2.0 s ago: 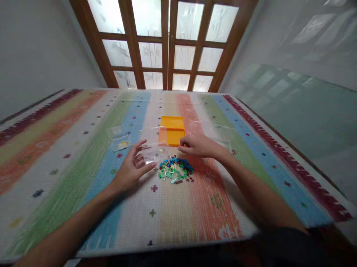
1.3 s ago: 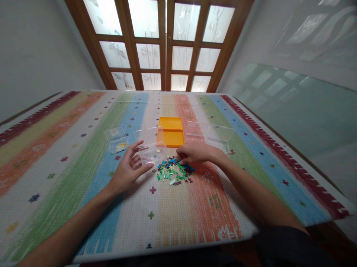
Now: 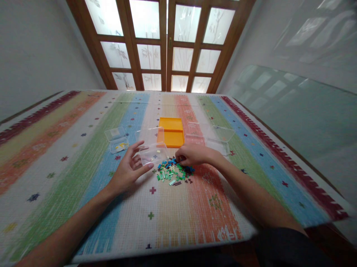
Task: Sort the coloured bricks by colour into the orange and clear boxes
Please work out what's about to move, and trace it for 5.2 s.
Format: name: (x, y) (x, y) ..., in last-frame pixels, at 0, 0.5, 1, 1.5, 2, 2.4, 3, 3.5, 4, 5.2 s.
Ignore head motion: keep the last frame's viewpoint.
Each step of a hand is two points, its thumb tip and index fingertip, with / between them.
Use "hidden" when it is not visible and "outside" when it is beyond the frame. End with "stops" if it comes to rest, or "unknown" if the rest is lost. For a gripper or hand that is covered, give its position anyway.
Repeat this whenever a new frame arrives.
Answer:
clear hinged plastic box: (152, 148) (153, 148) (157, 152) (156, 152) (153, 149) (152, 148) (158, 153) (153, 150) (153, 149) (156, 151)
small cream brick: hidden (179, 154) (168, 155) hidden hidden hidden hidden hidden hidden hidden
left hand: (154, 164)/(145, 142) (154, 165)/(146, 143) (156, 169)/(151, 146) (156, 168)/(151, 146) (153, 164)/(146, 143) (153, 164)/(145, 144) (157, 169)/(152, 147) (154, 165)/(146, 144) (153, 164)/(146, 144) (156, 167)/(149, 146)
right hand: (183, 163)/(180, 165) (180, 160)/(179, 162) (169, 157)/(168, 157) (178, 160)/(183, 163) (179, 168)/(177, 169) (178, 167)/(177, 168) (170, 156)/(168, 157) (183, 163)/(180, 165) (177, 167)/(176, 168) (173, 155)/(172, 155)

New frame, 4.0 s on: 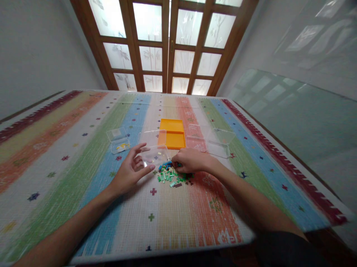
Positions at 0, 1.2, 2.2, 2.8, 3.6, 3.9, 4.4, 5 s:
clear hinged plastic box: (154, 151) (158, 152) (150, 148) (151, 148) (161, 155) (159, 154) (153, 150) (153, 150)
left hand: (155, 165)/(147, 145) (157, 169)/(151, 147) (153, 164)/(144, 144) (153, 164)/(144, 144) (159, 172)/(155, 150) (158, 170)/(153, 149) (154, 165)/(147, 145) (154, 165)/(147, 145)
right hand: (178, 169)/(176, 170) (174, 156)/(173, 157) (180, 165)/(176, 169) (173, 167)/(173, 169) (167, 163)/(167, 163) (169, 159)/(168, 160) (178, 169)/(173, 173) (177, 168)/(172, 173)

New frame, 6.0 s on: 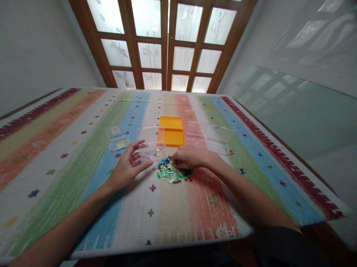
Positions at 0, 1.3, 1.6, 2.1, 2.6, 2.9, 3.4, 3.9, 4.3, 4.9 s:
clear hinged plastic box: (152, 146) (160, 153) (159, 152) (151, 146) (150, 145) (150, 145) (148, 143) (148, 144) (156, 149) (158, 152)
left hand: (153, 162)/(146, 142) (158, 170)/(155, 147) (158, 169)/(154, 147) (153, 161)/(145, 142) (152, 161)/(145, 141) (152, 161)/(144, 141) (150, 160)/(143, 140) (151, 159)/(142, 140) (156, 165)/(149, 144) (157, 168)/(153, 146)
right hand: (177, 165)/(177, 167) (165, 154)/(164, 155) (168, 157)/(166, 158) (175, 166)/(173, 169) (174, 164)/(171, 169) (173, 165)/(170, 169) (174, 164)/(174, 168) (175, 163)/(175, 165) (168, 157)/(166, 158) (170, 161)/(172, 165)

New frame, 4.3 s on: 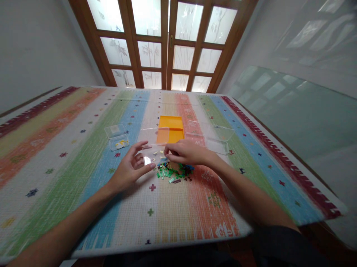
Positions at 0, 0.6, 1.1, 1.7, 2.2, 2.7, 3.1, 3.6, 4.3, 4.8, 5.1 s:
clear hinged plastic box: (156, 148) (158, 151) (151, 145) (150, 144) (149, 144) (159, 151) (156, 148) (151, 144) stops
right hand: (167, 156)/(166, 158) (170, 160)/(172, 164) (176, 165)/(173, 169) (173, 164)/(170, 168) (172, 164)/(169, 167) (163, 160)/(162, 163) (171, 157)/(167, 160) (177, 168)/(171, 173) (176, 168)/(172, 171) (173, 168)/(172, 171) (171, 157)/(170, 159)

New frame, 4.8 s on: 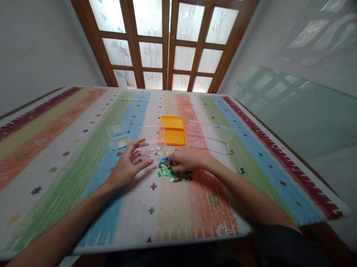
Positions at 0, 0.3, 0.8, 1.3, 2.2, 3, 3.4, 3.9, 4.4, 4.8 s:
clear hinged plastic box: (153, 145) (154, 146) (159, 149) (150, 143) (152, 144) (160, 151) (161, 151) (162, 151) (160, 150) (149, 143)
left hand: (153, 160)/(146, 141) (154, 162)/(147, 142) (158, 167)/(153, 146) (152, 158)/(144, 139) (153, 159)/(146, 140) (158, 167)/(155, 146) (159, 169)/(156, 147) (160, 170)/(157, 148) (158, 167)/(154, 145) (151, 157)/(143, 139)
right hand: (174, 168)/(173, 170) (171, 157)/(171, 159) (169, 152)/(169, 153) (165, 170)/(162, 171) (168, 158)/(167, 159) (163, 155)/(160, 157) (161, 158)/(158, 160) (157, 160)/(157, 165) (162, 156)/(159, 159) (174, 164)/(172, 167)

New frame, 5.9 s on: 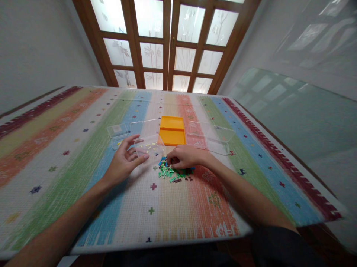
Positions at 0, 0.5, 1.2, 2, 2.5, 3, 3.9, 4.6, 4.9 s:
clear hinged plastic box: (147, 139) (147, 140) (147, 141) (152, 144) (163, 151) (156, 147) (147, 141) stops
left hand: (149, 156)/(141, 137) (149, 156)/(141, 137) (149, 157)/(141, 138) (153, 159)/(146, 140) (163, 171)/(159, 148) (156, 163)/(149, 143) (149, 156)/(141, 137) stops
right hand: (173, 167)/(170, 169) (174, 166)/(171, 170) (174, 167)/(169, 172) (175, 154)/(172, 156) (158, 161)/(157, 163) (164, 155)/(167, 159) (170, 167)/(166, 168) (166, 168)/(166, 168) (167, 165)/(167, 164)

